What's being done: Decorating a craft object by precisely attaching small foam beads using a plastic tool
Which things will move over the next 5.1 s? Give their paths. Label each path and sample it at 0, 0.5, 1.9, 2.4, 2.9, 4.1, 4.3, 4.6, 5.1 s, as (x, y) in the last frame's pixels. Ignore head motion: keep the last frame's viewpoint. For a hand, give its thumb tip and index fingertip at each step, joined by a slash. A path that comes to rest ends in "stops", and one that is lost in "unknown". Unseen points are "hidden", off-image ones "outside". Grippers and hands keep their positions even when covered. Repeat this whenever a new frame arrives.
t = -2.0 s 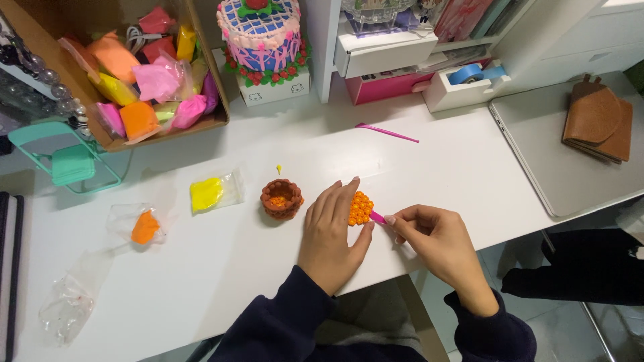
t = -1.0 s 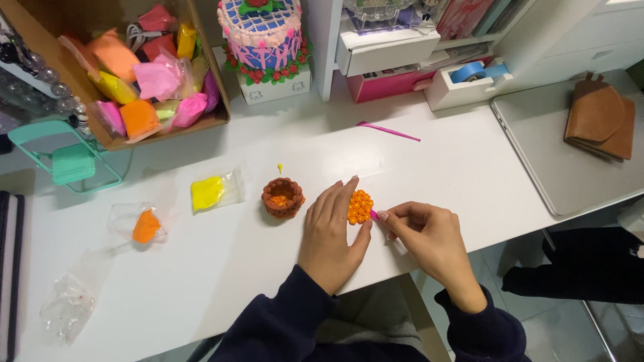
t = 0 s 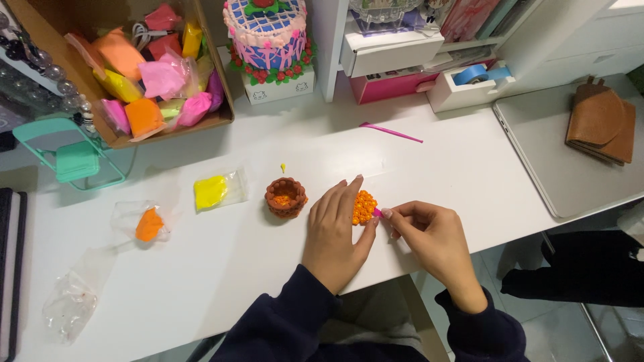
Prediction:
orange beaded clay disc: (363, 207) (364, 206) (373, 211) (355, 218) (321, 231) (285, 204) (282, 193) (279, 190) (277, 191)
pink plastic sculpting knife: (379, 213) (380, 213) (413, 212) (396, 200) (368, 203) (355, 193) stops
left hand: (374, 222)/(361, 181) (373, 224)/(360, 181) (378, 203)/(378, 189) (336, 198)/(358, 195) (331, 233)/(328, 210) (297, 236)/(270, 183) (284, 224)/(258, 175) (280, 214)/(254, 171) (278, 214)/(255, 173)
right hand: (384, 213)/(384, 218) (385, 211)/(382, 215) (415, 212)/(409, 216) (403, 197)/(398, 205) (371, 198)/(374, 185) (301, 193)/(297, 185) (297, 181)/(294, 176) (294, 181)/(291, 176) (290, 182)/(287, 177)

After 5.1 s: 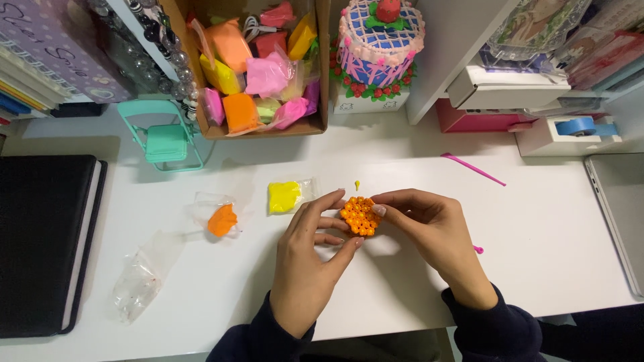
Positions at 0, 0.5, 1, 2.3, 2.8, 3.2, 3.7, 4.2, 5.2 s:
left hand: (358, 240)/(344, 194) (356, 238)/(344, 195) (367, 229)/(351, 188) (356, 227)/(349, 188) (364, 243)/(353, 204) (368, 252)/(355, 209) (373, 252)/(353, 207) (372, 252)/(353, 208) (385, 229)/(347, 178)
right hand: (376, 209)/(371, 202) (375, 207)/(372, 202) (375, 208)/(373, 202) (391, 247)/(389, 216) (396, 270)/(395, 235) (397, 267)/(399, 240) (396, 254)/(399, 223) (388, 257)/(390, 218) (392, 251)/(408, 205)

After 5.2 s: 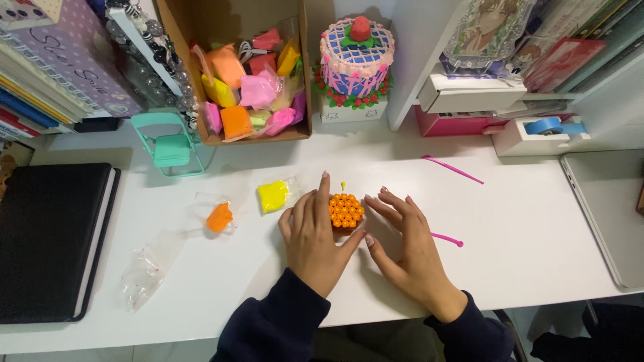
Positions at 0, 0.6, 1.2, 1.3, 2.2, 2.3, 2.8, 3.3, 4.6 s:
orange beaded clay disc: (345, 210) (359, 228) (360, 227) (360, 227) (340, 232) (341, 233) (354, 231) stops
brown beaded clay pot: (344, 229) (354, 241) (355, 241) (355, 242) (352, 252) (352, 253) (356, 250) (346, 249) (348, 248)
left hand: (365, 224)/(327, 176) (364, 255)/(367, 182) (374, 259)/(351, 185) (374, 257)/(352, 185) (331, 278)/(351, 184) (329, 280)/(354, 186) (362, 269)/(356, 190) (370, 274)/(352, 191) (360, 263)/(346, 190)
right hand: (369, 241)/(380, 198) (405, 253)/(416, 226) (390, 260)/(391, 234) (389, 260)/(392, 234) (430, 248)/(433, 224) (429, 248)/(432, 224) (414, 259)/(418, 229) (383, 276)/(385, 244) (380, 277)/(384, 240)

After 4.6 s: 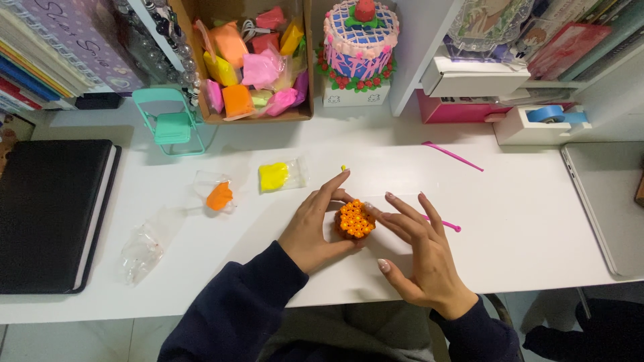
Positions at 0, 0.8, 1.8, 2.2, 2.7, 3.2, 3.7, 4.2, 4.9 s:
orange beaded clay disc: (356, 218) (363, 207) stops
brown beaded clay pot: (348, 231) (352, 213) (357, 218) (359, 220) (365, 225) hidden hidden hidden (361, 225)
left hand: (361, 246)/(348, 173) (365, 214)/(360, 173) (370, 224)/(356, 178) (371, 225)/(350, 176) (362, 217)/(358, 175) (366, 221)/(361, 178) (359, 217)/(364, 177) (360, 217)/(356, 174) (382, 239)/(349, 166)
right hand: (380, 257)/(385, 221) (390, 241)/(390, 209) (380, 242)/(382, 203) (381, 237)/(381, 198) (405, 233)/(394, 195) (388, 244)/(391, 194) (382, 239)/(375, 192) (384, 241)/(386, 188) (432, 255)/(433, 198)

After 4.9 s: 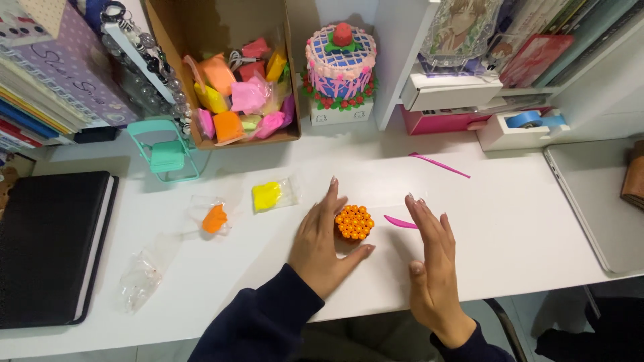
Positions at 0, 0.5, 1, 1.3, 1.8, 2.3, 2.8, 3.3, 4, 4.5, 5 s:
orange beaded clay disc: (354, 222) (348, 218) (347, 213) (345, 214) (341, 217) (353, 220) (337, 208) (338, 209) (341, 208) (341, 208) (327, 208)
brown beaded clay pot: (350, 237) (368, 227) (352, 223) (341, 218) (361, 226) (345, 233) (335, 225) (336, 223) (339, 224) (341, 215) (343, 207)
left hand: (372, 250)/(334, 181) (368, 242)/(344, 181) (325, 213)/(361, 197) (313, 200)/(354, 195) (358, 236)/(353, 194) (354, 241)/(343, 186) (354, 227)/(329, 177) (350, 227)/(323, 179) (350, 220)/(330, 183) (355, 221)/(329, 182) (354, 222)/(326, 178)
right hand: (416, 264)/(414, 207) (453, 261)/(445, 212) (451, 256)/(441, 213) (447, 252)/(437, 211) (445, 250)/(432, 211) (441, 252)/(430, 214) (437, 250)/(426, 214) stops

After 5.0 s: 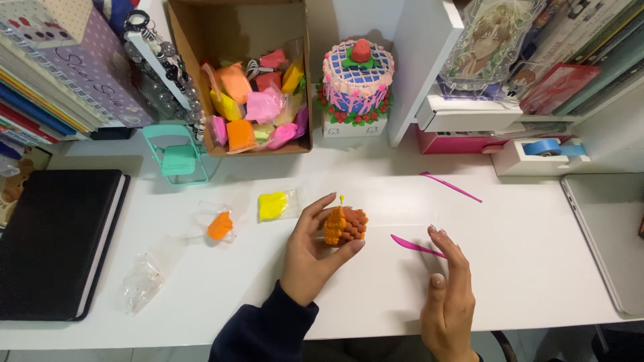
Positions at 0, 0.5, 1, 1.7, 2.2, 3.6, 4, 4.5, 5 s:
orange beaded clay disc: (334, 226) (335, 218) (332, 222) (346, 237) (359, 240) (363, 240) (364, 249) (364, 224) (361, 224)
brown beaded clay pot: (351, 226) (322, 218) (325, 231) (329, 228) hidden (381, 242) (383, 245) (356, 237) (356, 240)
left hand: (361, 243)/(336, 195) (321, 219)/(334, 198) (310, 218)/(329, 205) (333, 236)/(355, 209) (367, 261)/(352, 205) (379, 262)/(352, 204) (386, 273)/(359, 211) (360, 280)/(326, 216) (354, 269)/(327, 217)
right hand: (443, 276)/(435, 238) (439, 275)/(432, 237) (433, 278)/(431, 239) (355, 332)/(362, 266) (377, 314)/(387, 259) (403, 274)/(424, 231) (389, 259)/(389, 221) (364, 244)/(366, 206) (363, 257)/(377, 202)

